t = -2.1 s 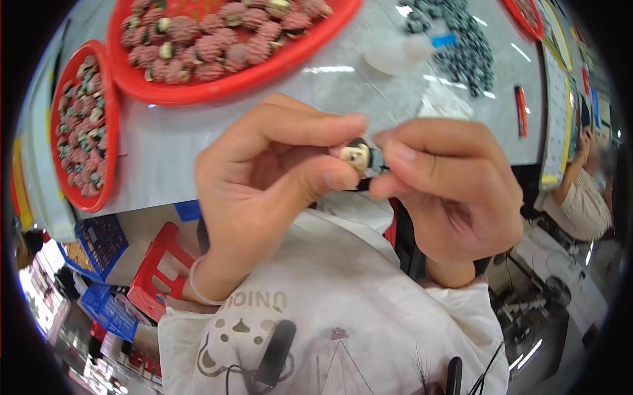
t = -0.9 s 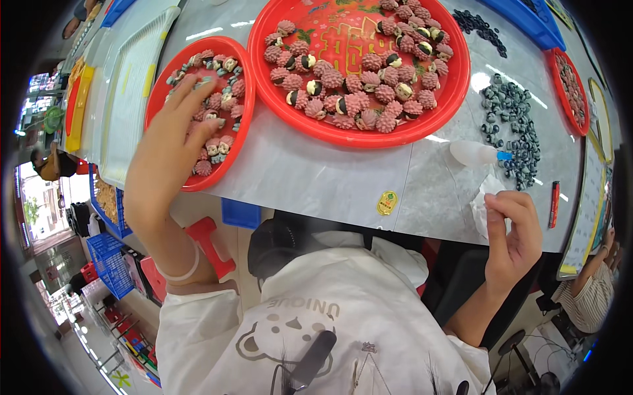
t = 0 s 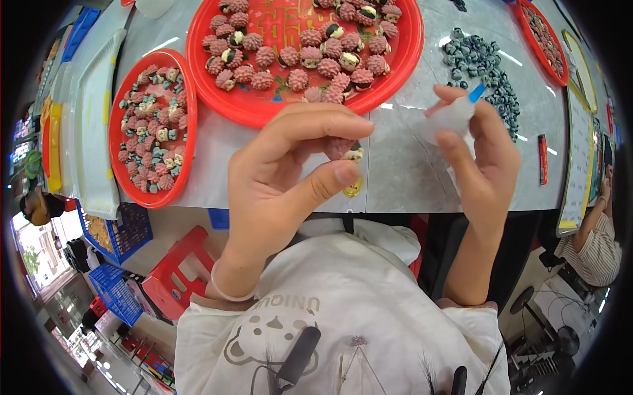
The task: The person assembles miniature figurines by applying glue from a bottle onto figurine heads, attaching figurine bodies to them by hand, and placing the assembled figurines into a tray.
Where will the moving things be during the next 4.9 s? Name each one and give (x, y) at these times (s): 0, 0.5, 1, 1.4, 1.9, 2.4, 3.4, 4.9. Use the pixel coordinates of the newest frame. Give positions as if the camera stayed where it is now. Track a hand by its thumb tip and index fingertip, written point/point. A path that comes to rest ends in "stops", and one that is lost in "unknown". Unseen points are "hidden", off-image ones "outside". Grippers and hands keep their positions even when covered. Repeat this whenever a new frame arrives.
glue bottle with blue needle tip: (450, 118) (506, 173) (495, 219) (516, 181) (429, 119) stops
pink figurine head: (342, 148) (381, 168) (386, 178) (384, 176) (365, 178) (373, 181) (369, 183) (370, 196)
gray-blue figurine body: hidden hidden hidden hidden hidden hidden (508, 84) (386, 200)
left hand: (355, 169)/(355, 133) (376, 179)/(381, 132) (385, 191)/(391, 148) (385, 185)/(388, 144) (358, 190)/(362, 157) (366, 190)/(372, 157) (366, 192)/(369, 158) (387, 220)/(378, 164)
right hand: (443, 138)/(445, 107) (539, 196)/(518, 137) (499, 266)/(530, 187) (523, 217)/(535, 159) (486, 103)/(484, 75) (488, 81)/(480, 63) (513, 91)/(510, 72) (392, 248)/(409, 201)

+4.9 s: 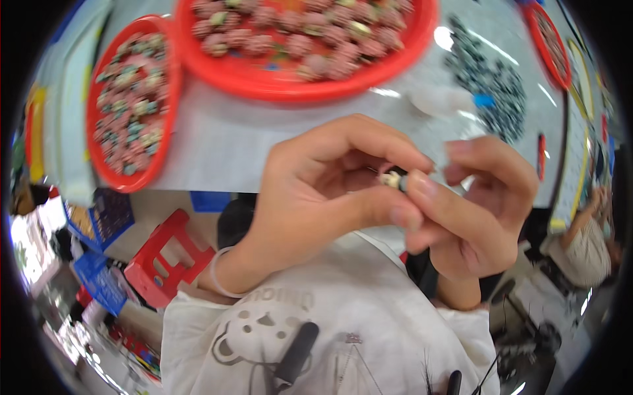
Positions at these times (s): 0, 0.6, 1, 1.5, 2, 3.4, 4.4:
glue bottle with blue needle tip: (444, 101) (444, 101) (444, 101) (444, 101) (444, 101) (522, 197) (450, 108)
pink figurine head: hidden hidden hidden (268, 1) (301, 43) (400, 160) (401, 169)
left hand: (418, 207)/(398, 144) (125, 104)/(117, 82) (140, 94)/(137, 64) outside (328, 65)/(331, 37) (405, 182)/(400, 133) (398, 179)/(395, 141)
right hand: (408, 238)/(433, 187) (453, 172)/(462, 146) (471, 172)/(471, 160) (492, 175)/(494, 161) (480, 130)/(492, 105) (521, 249)/(557, 166) (515, 117)/(516, 101)

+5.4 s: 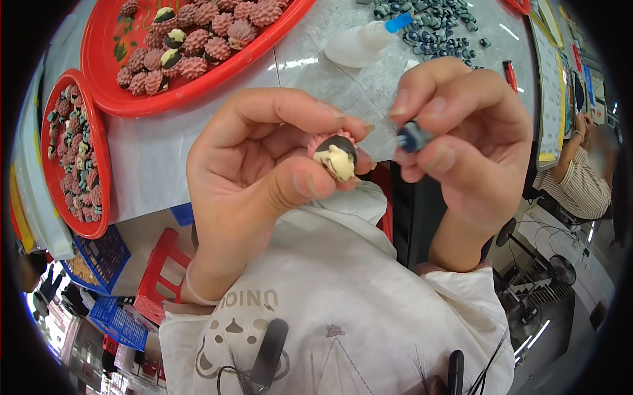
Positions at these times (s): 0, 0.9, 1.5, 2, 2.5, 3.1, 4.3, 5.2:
glue bottle with blue needle tip: (360, 44) (360, 44) (360, 44) (360, 44) (360, 44) (459, 94) (475, 56) (336, 53)
pink figurine head: (334, 155) (300, 146) hidden hidden hidden hidden hidden hidden
gray-blue figurine body: (411, 137) (322, 148) hidden hidden hidden hidden hidden hidden
pink figurine head: hidden hidden hidden hidden (151, 40) (261, 123) (285, 129) (273, 127)
left hand: (326, 173)/(316, 106) (326, 176)/(302, 114) (71, 176)/(63, 146) (72, 139)/(66, 108) (156, 60)/(162, 34) (248, 142)/(259, 87) (258, 146)/(276, 96) (266, 137)/(271, 95)
right hand: (440, 158)/(434, 101) (326, 181)/(339, 141) (382, 119)/(384, 89) (426, 100)/(427, 83) (443, 81)/(450, 51) (481, 123)/(446, 47) (466, 106)/(485, 53) (425, 16)/(416, 2)

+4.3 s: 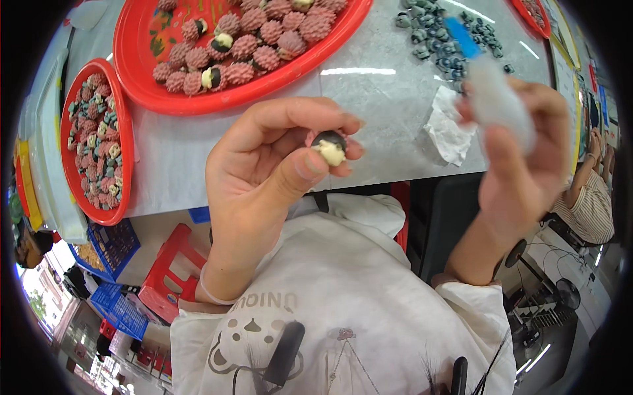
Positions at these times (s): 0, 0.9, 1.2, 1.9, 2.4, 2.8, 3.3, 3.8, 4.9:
glue bottle with blue needle tip: (497, 99) (374, 80) (374, 80) (374, 80) (374, 80) (374, 80) (374, 80) (374, 80) (363, 116)
pink figurine head: (328, 147) (316, 144) (315, 145) (353, 169) (366, 179) (362, 178) hidden hidden hidden
gray-blue figurine body: hidden (434, 38) (432, 38) (462, 140) (394, 178) (391, 175) (107, 172) hidden hidden
left hand: (307, 163)/(318, 115) (312, 154)/(313, 113) (308, 153)/(313, 116) (342, 182)/(350, 125) (371, 205)/(347, 137) (372, 208)/(350, 140) (110, 168)/(103, 140) (111, 141)/(92, 105) (238, 159)/(252, 89)
right hand: (485, 135)/(505, 86) (450, 40)/(443, 27) (448, 41)/(440, 28) (489, 160)/(461, 112) (397, 192)/(425, 162) (379, 201)/(409, 172) (391, 170)/(406, 131) (425, 140)/(421, 124) (374, 134)/(366, 84)

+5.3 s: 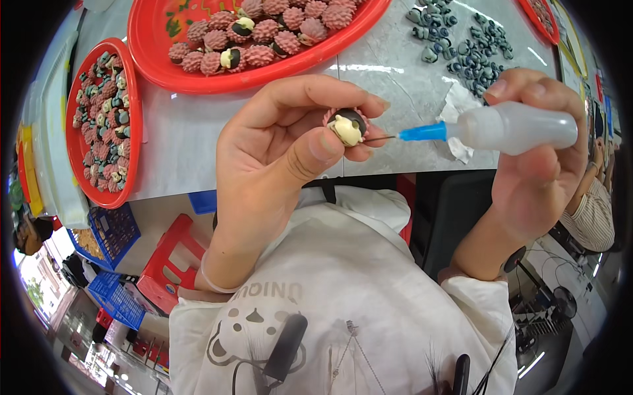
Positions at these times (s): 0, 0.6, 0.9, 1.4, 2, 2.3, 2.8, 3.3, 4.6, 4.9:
glue bottle with blue needle tip: (509, 128) (506, 178) (530, 119) (401, 65) stops
pink figurine head: (346, 126) (355, 137) (353, 125) (317, 126) (324, 129) (325, 139) (399, 168) (401, 163) hidden hidden
gray-blue figurine body: hidden hidden hidden hidden (467, 37) (520, 62) (516, 124) (433, 164) hidden hidden
left hand: (337, 136)/(349, 85) (355, 153)/(356, 101) (349, 134)/(349, 93) (312, 140)/(313, 96) (316, 142)/(316, 93) (315, 154)/(319, 105) (401, 181)/(387, 121) (407, 185)/(379, 114) (95, 109)/(97, 79) (211, 53)/(212, 30)
right hand: (547, 189)/(523, 86) (510, 233)/(546, 141) (529, 151)/(541, 98) (469, 32)/outside (480, 50)/(469, 32) (530, 75)/(517, 46) (534, 146)/(517, 98) (431, 197)/(463, 151) (455, 138)/(455, 117) (482, 129)/(484, 113)

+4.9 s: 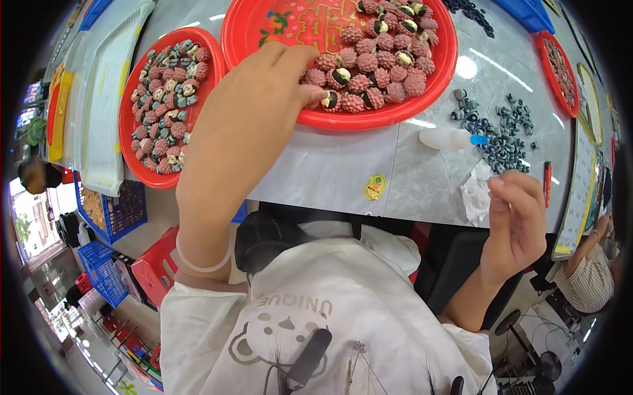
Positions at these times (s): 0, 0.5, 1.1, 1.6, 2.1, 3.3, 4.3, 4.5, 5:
glue bottle with blue needle tip: (447, 138) (432, 158) (510, 206) (516, 196) (506, 197) (472, 157) (466, 153) stops
pink figurine head: hidden (357, 144) (398, 182) (405, 187) (404, 191) (409, 200) (434, 209) (443, 213) (438, 216)
gray-blue figurine body: hidden hidden hidden hidden hidden hidden (520, 200) (489, 218) (451, 220)
left hand: (306, 86)/(310, 65) (371, 159)/(376, 122) (389, 173)/(402, 149) (397, 186)/(405, 159) (408, 204)/(402, 156) (408, 207)/(402, 175) (430, 215)/(425, 176) (448, 221)/(433, 178) (440, 247)/(427, 192)
right hand: (495, 194)/(499, 182) (434, 170)/(439, 134) (521, 250)/(528, 172) (553, 230)/(531, 166) (561, 239)/(535, 162) (449, 165)/(471, 144) (531, 207)/(526, 179) (501, 234)/(501, 196) (441, 236)/(473, 225)

